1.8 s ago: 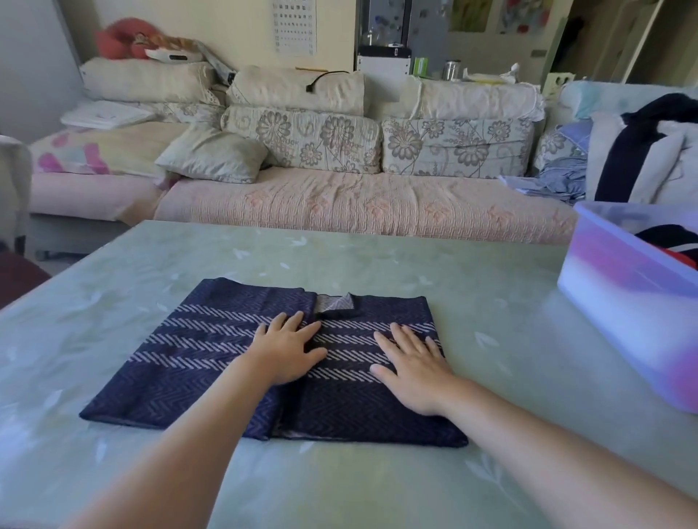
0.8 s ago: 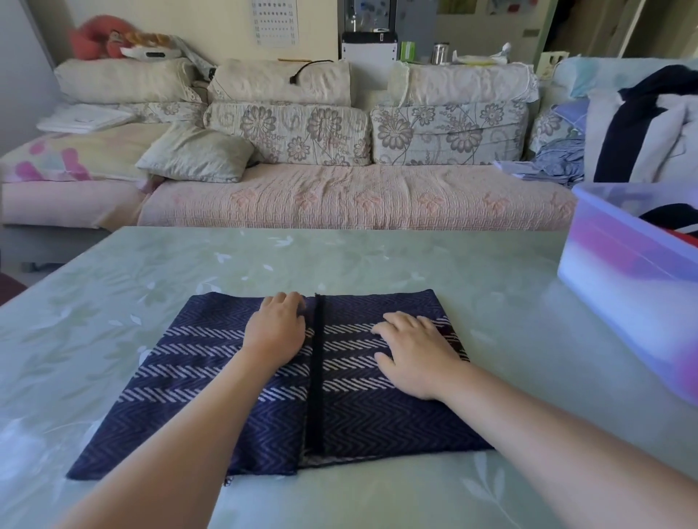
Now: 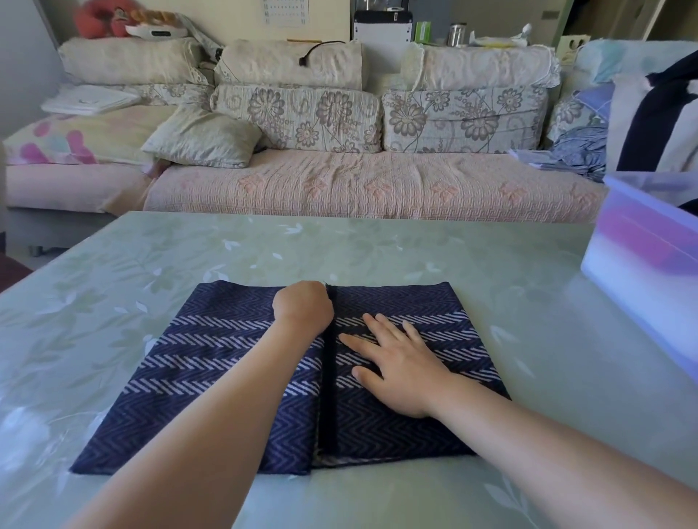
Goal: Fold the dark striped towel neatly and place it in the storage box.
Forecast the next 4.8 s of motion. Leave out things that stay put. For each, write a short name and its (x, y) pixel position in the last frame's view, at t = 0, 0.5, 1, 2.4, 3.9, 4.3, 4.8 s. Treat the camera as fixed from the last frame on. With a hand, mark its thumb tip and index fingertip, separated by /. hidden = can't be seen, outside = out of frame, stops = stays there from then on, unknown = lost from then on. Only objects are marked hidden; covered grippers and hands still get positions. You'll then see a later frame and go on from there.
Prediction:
dark navy striped towel: (314, 371) (315, 369) (319, 366) (410, 380) (338, 398) (382, 378) (438, 351)
left hand: (316, 295)/(310, 297) (318, 303)/(308, 306) (329, 302)/(325, 295) (507, 308)/(520, 304) (261, 362)/(300, 330) (315, 373)/(326, 341) (374, 359)/(399, 355)
right hand: (353, 365)/(342, 330) (354, 365)/(344, 329) (352, 368)/(339, 332) (592, 361)/(582, 343) (320, 402)/(330, 355) (409, 376)/(376, 345) (450, 383)/(432, 335)

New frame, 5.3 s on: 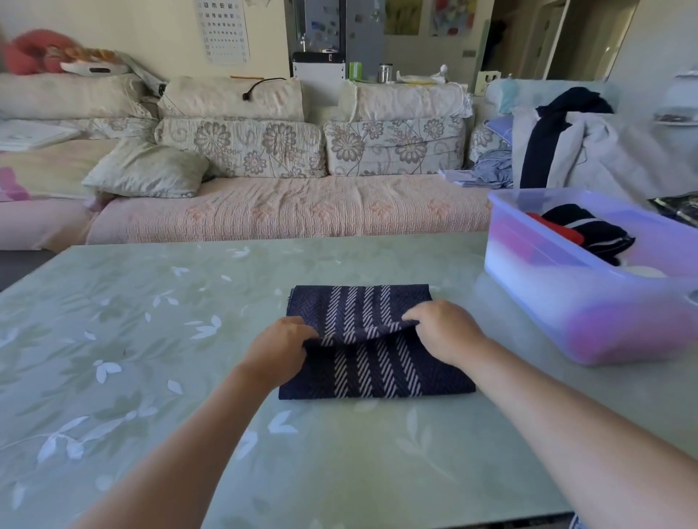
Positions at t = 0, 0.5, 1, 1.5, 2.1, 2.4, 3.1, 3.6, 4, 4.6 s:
dark navy striped towel: (369, 340) (369, 345) (367, 341) (369, 342) (372, 343) (386, 349) (346, 386) (317, 394) (304, 396) (310, 342)
left hand: (295, 348)/(317, 341) (322, 380)/(322, 388) (377, 400)/(369, 345) (352, 405)/(347, 344) (334, 400)/(346, 353) (307, 367)/(328, 355) (352, 405)/(342, 357) (300, 422)/(316, 393) (289, 444)/(300, 400) (243, 340)/(257, 328)
right hand: (424, 325)/(402, 321) (452, 371)/(421, 374) (400, 361)/(381, 343) (387, 398)/(375, 342) (436, 367)/(431, 372) (448, 349)/(462, 348) (412, 368)/(386, 357) (428, 413)/(371, 401) (394, 419)/(365, 414) (381, 302)/(388, 327)

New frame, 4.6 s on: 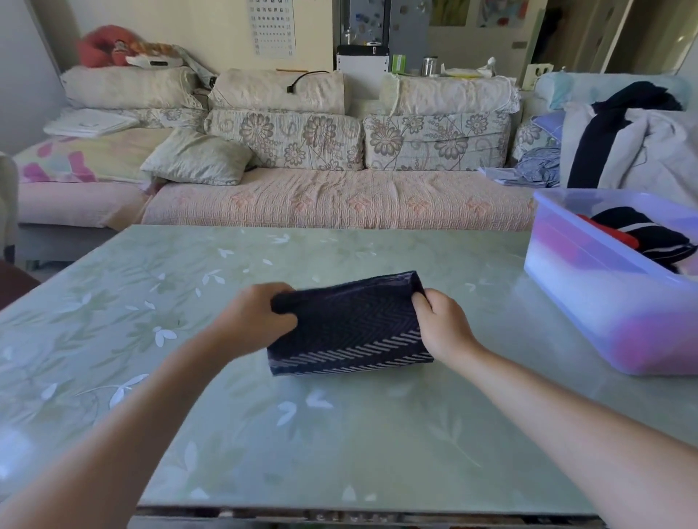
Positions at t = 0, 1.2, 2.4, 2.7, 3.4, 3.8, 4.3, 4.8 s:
dark navy striped towel: (349, 325) (349, 318) (357, 342) (351, 329) (355, 338) (351, 351) (368, 360) (491, 366)
left hand: (288, 317)/(302, 307) (358, 324)/(353, 300) (332, 381)/(354, 356) (317, 325)/(318, 336) (344, 317)/(349, 304) (341, 330)/(337, 307) (352, 323)/(354, 312) (480, 328)/(479, 316)
right hand: (419, 292)/(424, 317) (369, 326)/(364, 306) (385, 350)/(367, 337) (380, 368)/(369, 333) (384, 317)/(394, 321) (357, 333)/(349, 312) (375, 347)/(387, 340) (505, 347)/(519, 341)

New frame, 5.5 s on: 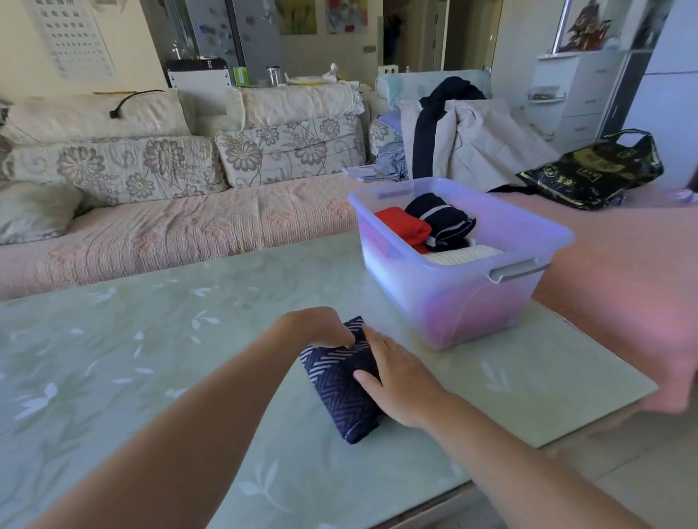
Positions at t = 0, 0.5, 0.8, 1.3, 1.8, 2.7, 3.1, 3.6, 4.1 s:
dark navy striped towel: (344, 380) (337, 326) (331, 374) (339, 378) (336, 388) (335, 379) (333, 378) (409, 226) (473, 251)
left hand: (349, 340)/(332, 340) (322, 330)/(323, 308) (272, 384)/(306, 351) (309, 377)/(320, 362) (328, 434)/(335, 371) (307, 352)/(320, 335) (321, 372)/(323, 338) (381, 199)/(382, 175) (447, 229)/(445, 239)
right hand: (355, 370)/(365, 323) (353, 338)/(347, 304) (353, 396)/(344, 365) (365, 371)/(352, 336) (349, 414)/(340, 371) (332, 370)/(333, 346) (342, 370)/(338, 346) (426, 203)/(405, 173) (480, 229)/(464, 225)

